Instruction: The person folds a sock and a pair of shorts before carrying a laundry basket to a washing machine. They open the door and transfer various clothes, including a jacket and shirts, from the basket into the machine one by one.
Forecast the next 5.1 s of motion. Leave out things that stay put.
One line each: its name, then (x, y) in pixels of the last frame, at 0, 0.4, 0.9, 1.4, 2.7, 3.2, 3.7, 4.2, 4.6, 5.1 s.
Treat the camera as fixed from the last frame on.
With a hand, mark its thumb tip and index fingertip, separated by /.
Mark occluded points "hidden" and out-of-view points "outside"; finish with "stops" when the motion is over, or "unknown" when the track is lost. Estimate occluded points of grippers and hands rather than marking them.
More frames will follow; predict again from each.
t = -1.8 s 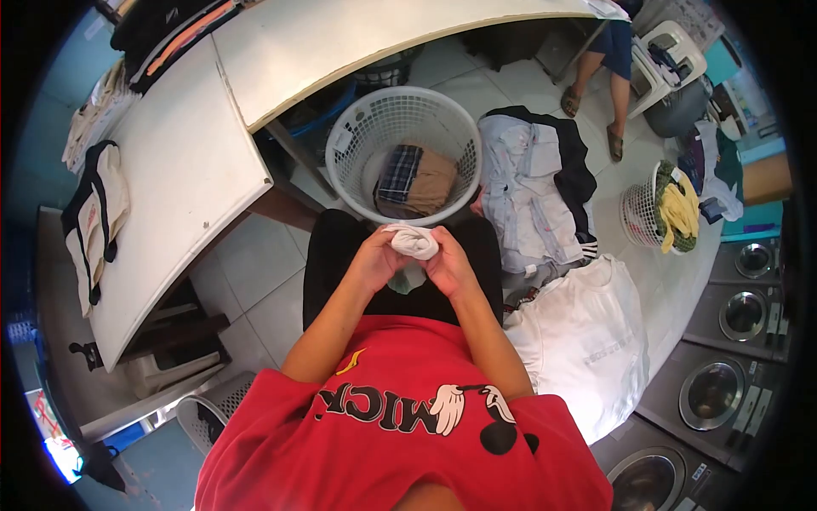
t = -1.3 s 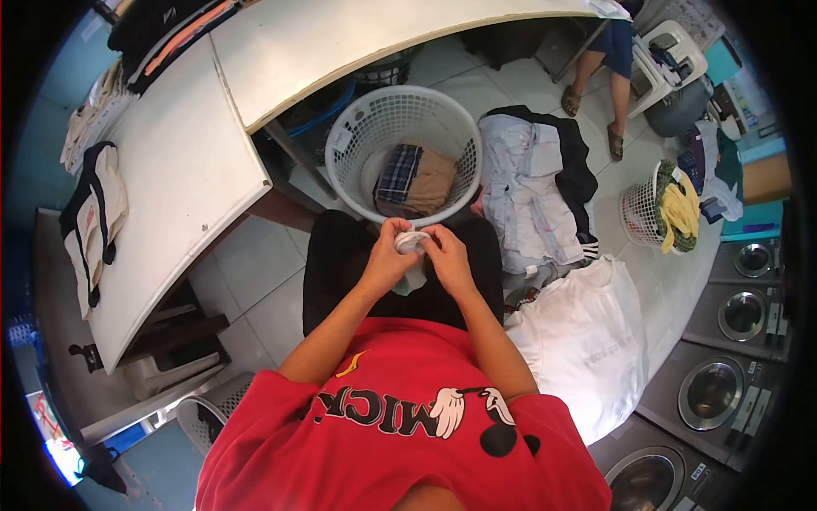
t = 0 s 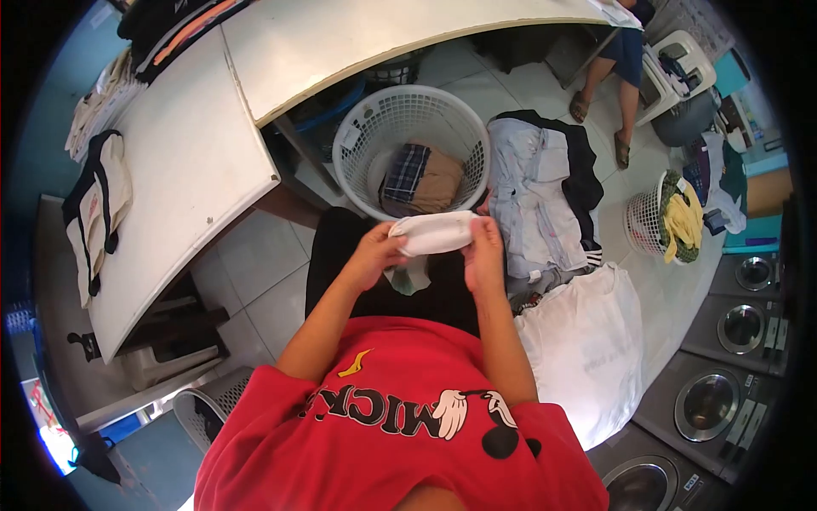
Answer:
white ankle sock with black logo: (434, 234) (431, 225) (439, 235) (418, 238) (416, 234) (428, 215) (320, 31) (329, 33) stops
light grey shorts with pink pattern: (531, 194) (531, 194) (531, 194) (531, 194) (531, 194) (531, 194) (531, 194) (531, 194) (526, 202) (531, 170)
left hand: (401, 237)/(407, 227) (394, 225)/(386, 221) (398, 246)/(397, 242) (381, 235)/(386, 207) (382, 235)/(385, 229) (365, 228)/(360, 222) (359, 250)/(354, 234) (359, 246)/(355, 231) (360, 244)/(356, 229) (401, 242)/(392, 216)
right hand: (477, 220)/(472, 223) (459, 217)/(447, 217) (466, 225)/(455, 219) (454, 223)/(450, 225) (446, 230)/(439, 226) (444, 213)/(428, 201) (336, 37)/(352, 13) (514, 224)/(523, 211) (563, 254)/(567, 250) (555, 163)/(551, 155)

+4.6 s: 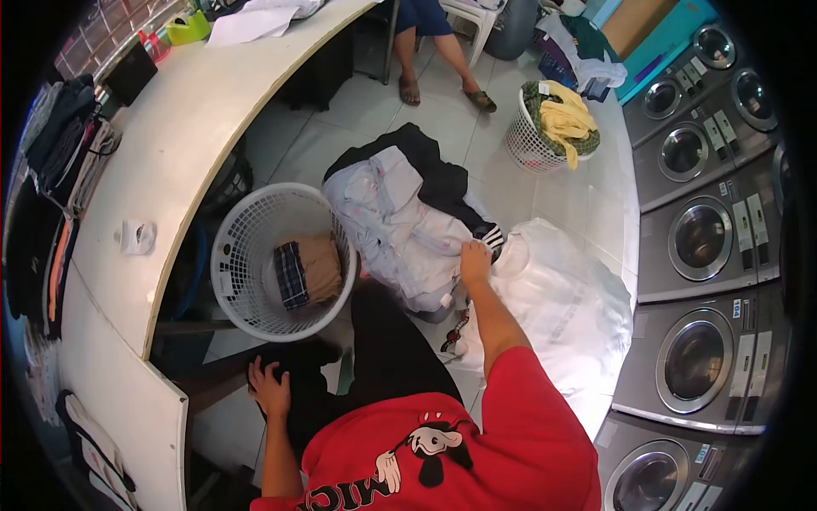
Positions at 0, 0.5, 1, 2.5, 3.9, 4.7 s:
light grey shorts with pink pattern: (402, 230) (366, 230) (313, 353) (279, 394) (273, 346) (240, 308)
left hand: (286, 378)/(275, 368) (312, 359)/(291, 342) (240, 389)/(253, 373) (255, 404)/(247, 393) (239, 395)/(247, 366) outside/(154, 417)
right hand: (463, 255)/(465, 247) (369, 227)/(363, 218) (311, 254)/(309, 244) (281, 398)/(271, 396) (263, 315)/(254, 275) (310, 324)/(315, 308)

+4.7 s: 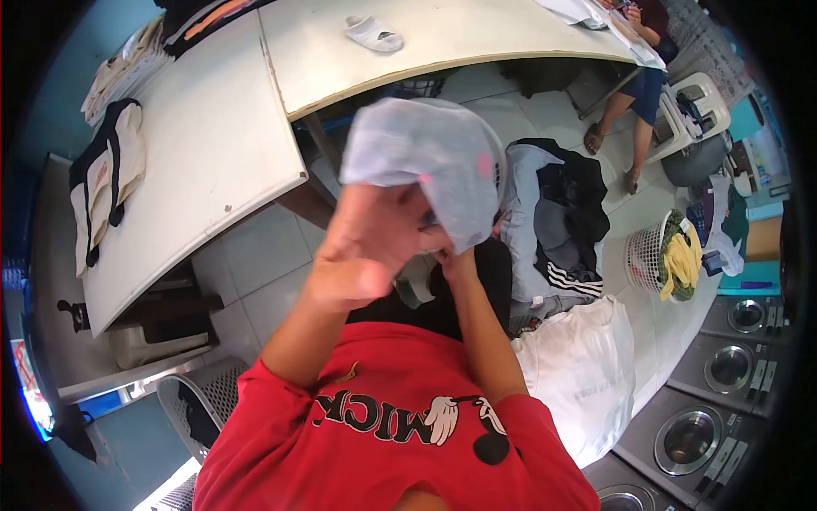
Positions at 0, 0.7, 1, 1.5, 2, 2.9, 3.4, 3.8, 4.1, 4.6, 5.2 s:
light grey shorts with pink pattern: (428, 160) (446, 237) (433, 218) (405, 239) (494, 180) (493, 178) (503, 208) (480, 209) (497, 171) (506, 188) (502, 184)
left hand: (372, 277)/(402, 123) (429, 224)/(441, 221) (431, 194)/(453, 186) (440, 199)/(457, 187) (399, 157)/(371, 114) (374, 97)/(421, 76) (381, 124)/(426, 99) (358, 112)/(406, 96) (366, 99)/(389, 78) (377, 114)/(399, 108) (373, 125)/(374, 111)
right hand: (446, 225)/(450, 220) (456, 221)/(447, 210) (392, 259)/(389, 240) (489, 194)/(459, 182) (569, 209)/(531, 166) (575, 228)/(566, 216) (637, 246)/(654, 229) (603, 238)/(604, 232) (623, 220)/(634, 214) (619, 217)/(618, 205) (637, 233)/(638, 222)

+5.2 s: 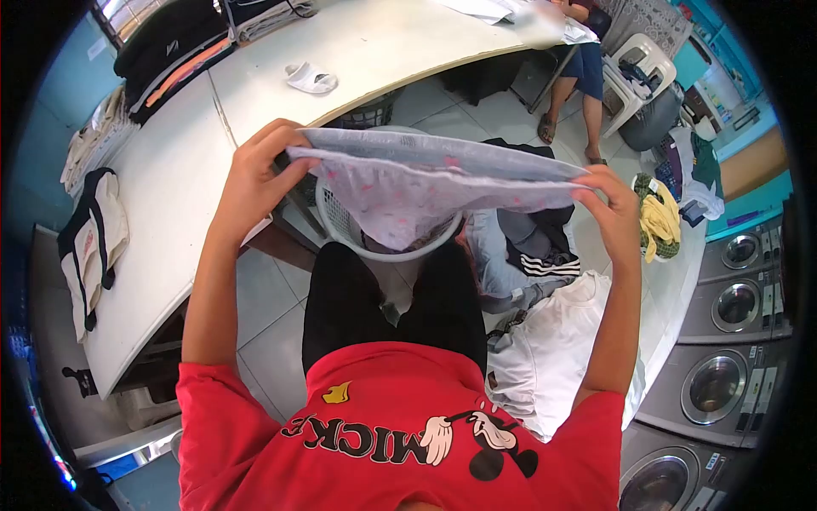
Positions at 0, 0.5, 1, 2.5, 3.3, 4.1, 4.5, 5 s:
light grey shorts with pink pattern: (428, 185) (431, 175) (425, 180) (445, 236) (392, 275) (406, 290) (400, 287) (361, 298)
left hand: (309, 161)/(306, 149) (320, 113)/(319, 85) (305, 124)/(302, 104) (434, 292)/(434, 234) (319, 338)/(333, 323) (335, 369)/(339, 357) (412, 365)/(397, 323) (406, 369)/(389, 338)
right hand: (577, 196)/(576, 186) (581, 152)/(580, 151) (588, 167)/(589, 160) (467, 220)/(491, 159) (503, 310)/(495, 306) (483, 305)/(480, 299) (460, 271)/(460, 250) (395, 284)/(393, 295)

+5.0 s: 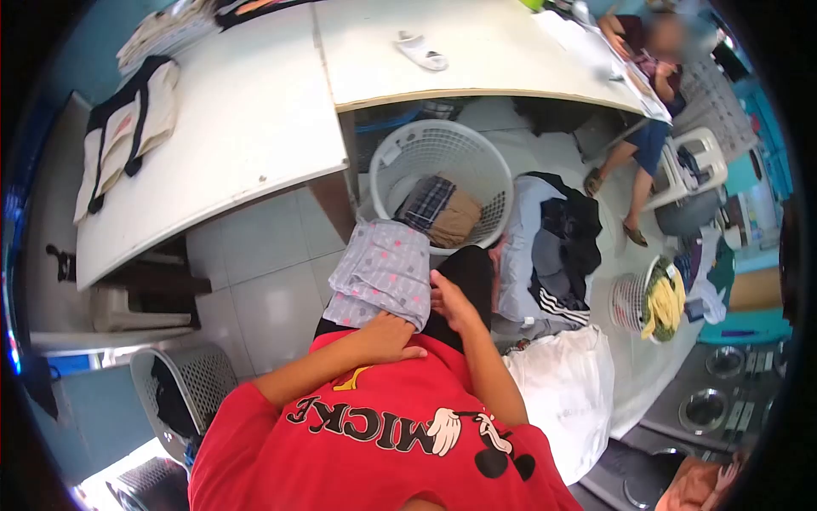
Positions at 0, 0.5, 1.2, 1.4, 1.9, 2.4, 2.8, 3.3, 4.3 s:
light grey shorts with pink pattern: (383, 275) (415, 277) (482, 285) (481, 284) (506, 234) (441, 213) (441, 213) (441, 213) hidden
left hand: (422, 356)/(412, 322) (426, 346)/(434, 325) (381, 131)/(372, 97) (357, 129)/(357, 97) (376, 129)/(373, 94) (379, 129)/(379, 94) (375, 132)/(383, 91) (386, 134)/(376, 94) (544, 305)/(545, 309)
right hand: (433, 272)/(423, 281) (455, 257)/(460, 235) (537, 290)/(538, 279) (537, 289)/(538, 286) (543, 208)/(543, 200) (493, 219)/(500, 216) (468, 229)/(463, 224) (578, 384)/(575, 380) (344, 375)/(348, 376)

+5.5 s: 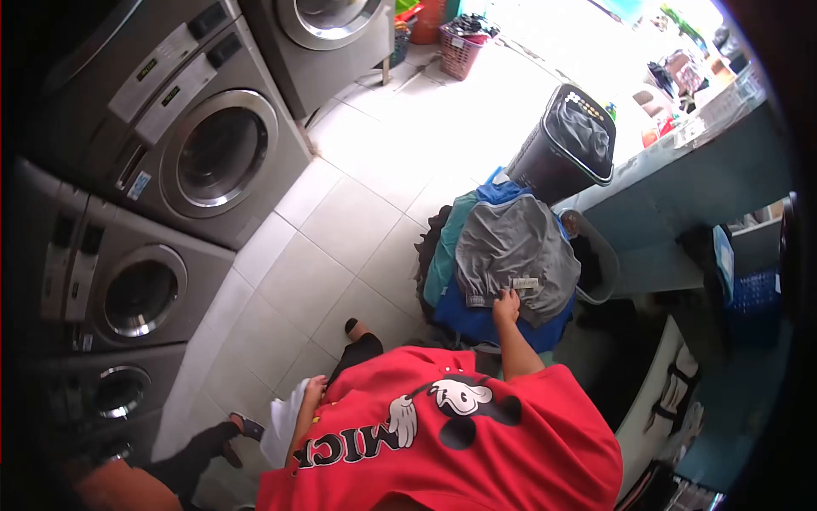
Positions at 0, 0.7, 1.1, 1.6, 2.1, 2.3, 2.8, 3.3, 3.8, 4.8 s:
left hand: (324, 383)/(323, 375) (309, 218)/(311, 217) (342, 146)/(344, 151) (341, 122)/(340, 125) (446, 83)/(447, 87) (495, 87)/(496, 89) (586, 113)/(591, 107) (596, 136)/(603, 135) (597, 140)/(603, 142) (577, 116)/(584, 121)
right hand: (495, 301)/(501, 290) (502, 235)/(509, 231) (466, 180)/(467, 183) (448, 150)/(449, 156) (485, 195)/(483, 197) (521, 170)/(521, 173) (551, 150)/(538, 166) (557, 146)/(554, 152) (586, 125)/(585, 128) (574, 86)/(566, 85)

